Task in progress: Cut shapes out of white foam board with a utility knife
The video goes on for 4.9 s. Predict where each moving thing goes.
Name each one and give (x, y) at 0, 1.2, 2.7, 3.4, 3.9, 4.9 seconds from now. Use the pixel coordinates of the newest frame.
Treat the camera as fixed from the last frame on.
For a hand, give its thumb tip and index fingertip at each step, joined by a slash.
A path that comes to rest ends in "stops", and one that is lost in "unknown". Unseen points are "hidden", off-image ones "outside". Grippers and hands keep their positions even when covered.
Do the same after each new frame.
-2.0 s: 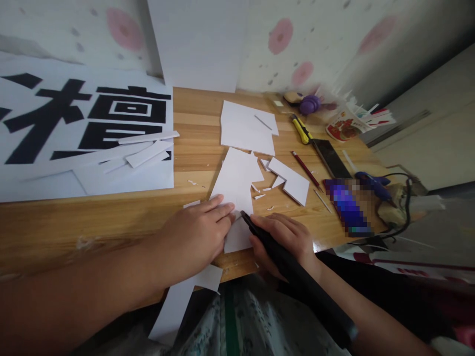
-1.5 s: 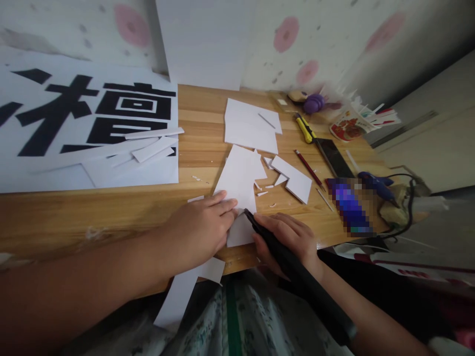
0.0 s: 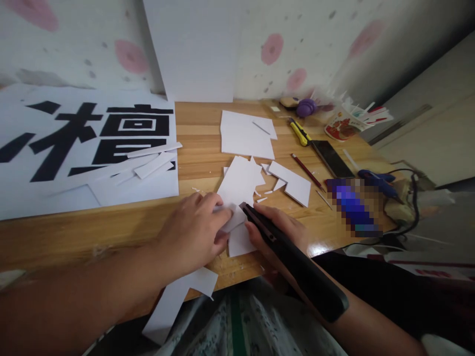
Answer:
black utility knife: (292, 259) (283, 261) (362, 291) (374, 235) (354, 269) (308, 270)
white foam board with cross-shaped end: (225, 213) (226, 212) (222, 214) (237, 239) (239, 223) (234, 220)
left hand: (223, 228)/(226, 220) (224, 229)/(224, 223) (220, 231)/(230, 214) (215, 239)/(242, 242) (219, 213)/(227, 199) (231, 267)/(240, 242)
right hand: (250, 223)/(251, 210) (245, 225)/(241, 213) (289, 252)/(290, 238) (322, 215)/(319, 205) (288, 237)/(291, 221) (251, 238)/(247, 221)

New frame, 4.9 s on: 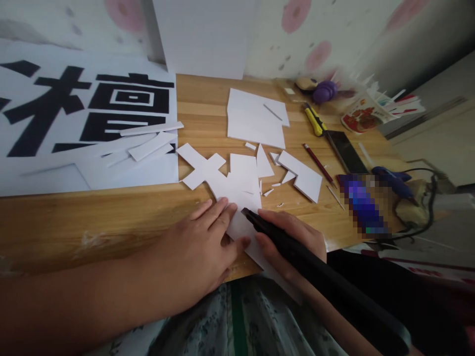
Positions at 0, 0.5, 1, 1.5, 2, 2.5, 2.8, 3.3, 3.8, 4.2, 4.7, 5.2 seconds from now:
black utility knife: (323, 277) (319, 279) (315, 287) (317, 297) (316, 306) (316, 317) (317, 322) (326, 350) (332, 279) (336, 236) (335, 257) (333, 263)
white foam board with cross-shaped end: (237, 213) (237, 215) (237, 216) (238, 217) (240, 218) (240, 219) (240, 219) (246, 221) (248, 222) (247, 221) (244, 220) (243, 220)
left hand: (232, 262)/(243, 237) (225, 284)/(247, 246) (223, 276)/(241, 242) (225, 278)/(245, 245) (229, 274)/(247, 246) (221, 278)/(242, 242) (224, 280)/(240, 231) (221, 266)/(239, 233) (222, 269)/(239, 234) (228, 263)/(240, 233) (231, 254)/(242, 230) (229, 253)/(243, 230)
right hand: (257, 235)/(254, 216) (256, 234)/(252, 217) (256, 241)/(253, 224) (259, 248)/(256, 232) (262, 256)/(258, 240) (265, 265)/(262, 249) (266, 266)/(261, 249) (277, 290)/(272, 276) unknown

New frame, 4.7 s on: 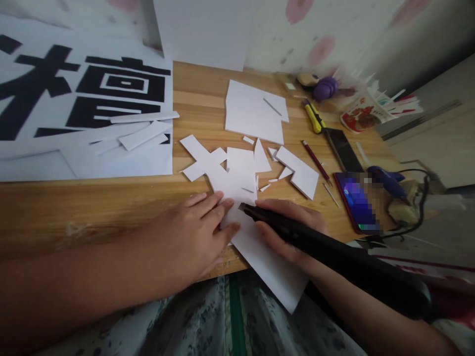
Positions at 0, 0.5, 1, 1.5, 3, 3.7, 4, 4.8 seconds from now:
black utility knife: (330, 252) (328, 259) (325, 264) (320, 283) (356, 265) (317, 223) (313, 220) (312, 225)
white foam board with cross-shaped end: (240, 215) (239, 215) (238, 215) (236, 214) (243, 213) (242, 204) stops
left hand: (224, 248)/(237, 225) (223, 247)/(238, 224) (224, 248)/(238, 224) (222, 246)/(235, 224) (225, 237)/(233, 211) (223, 224)/(235, 209) stops
right hand: (259, 222)/(254, 208) (258, 223)/(254, 209) (254, 226)/(251, 212) (253, 235)/(253, 221) (289, 238)/(285, 220) (260, 202)/(257, 187) (258, 202)/(252, 188) (256, 204)/(252, 190)

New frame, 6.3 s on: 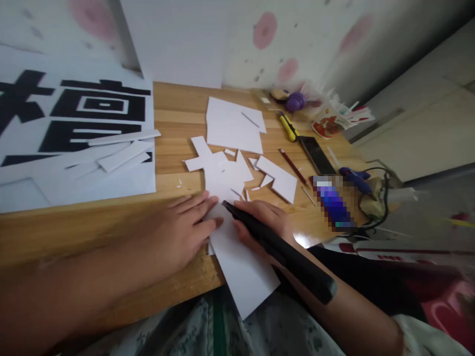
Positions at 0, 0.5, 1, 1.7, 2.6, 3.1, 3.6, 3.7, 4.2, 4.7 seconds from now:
black utility knife: (278, 249) (276, 254) (281, 260) (292, 289) (325, 345) outside outside outside outside (328, 346)
left hand: (205, 231)/(217, 221) (209, 239)/(217, 222) (211, 242)/(218, 223) (211, 238)/(220, 222) (211, 236)/(218, 221) (211, 233)/(217, 221) (207, 229)/(216, 220) (207, 228)/(216, 220) (210, 230)/(217, 220) (210, 233)/(216, 226)
right hand: (236, 222)/(232, 207) (234, 224)/(229, 209) (236, 230)/(232, 215) (244, 250)/(239, 233) (262, 286)/(256, 267) (270, 304)/(265, 282) (285, 329)/(276, 310) (287, 336)/(278, 317) (298, 352)/(289, 337) unknown

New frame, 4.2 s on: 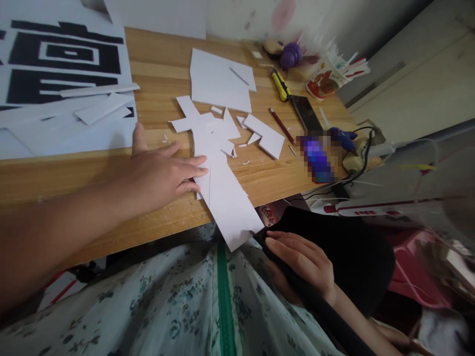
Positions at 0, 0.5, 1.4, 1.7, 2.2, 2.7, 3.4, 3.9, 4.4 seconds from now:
black utility knife: (303, 290) (288, 242) (265, 167) (264, 167) (266, 169) (267, 173) (263, 180) (274, 200) (294, 228)
left hand: (200, 180)/(206, 173) (199, 182)/(205, 178) (197, 190)/(213, 184) (196, 190)/(213, 187) (199, 191)/(213, 182) (199, 193)/(214, 180) (204, 191)/(212, 180) stops

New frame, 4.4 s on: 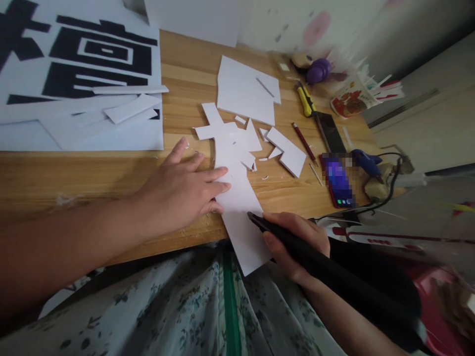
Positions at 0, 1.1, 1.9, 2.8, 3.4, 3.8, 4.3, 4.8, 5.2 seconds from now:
black utility knife: (330, 273) (300, 232) (286, 166) (311, 160) stops
white foam board with cross-shaped end: (235, 180) (234, 183) (236, 112) (240, 138) (244, 118) (249, 99) (260, 100) (262, 98) (324, 69)
left hand: (219, 204)/(226, 189) (220, 212)/(228, 189) (241, 145)/(227, 140) (236, 162)/(227, 151) (243, 160)/(225, 130) (239, 158)/(233, 131) (246, 163)/(243, 150) (253, 175)/(241, 166) (242, 191)/(225, 190)
right hand: (267, 233)/(259, 221) (270, 238)/(271, 245) (283, 178)/(280, 173) (417, 155)/(423, 142) (311, 159)/(298, 155) (251, 167)/(240, 169) (262, 164)/(249, 175) (266, 170)/(251, 180) (297, 160)/(277, 171)

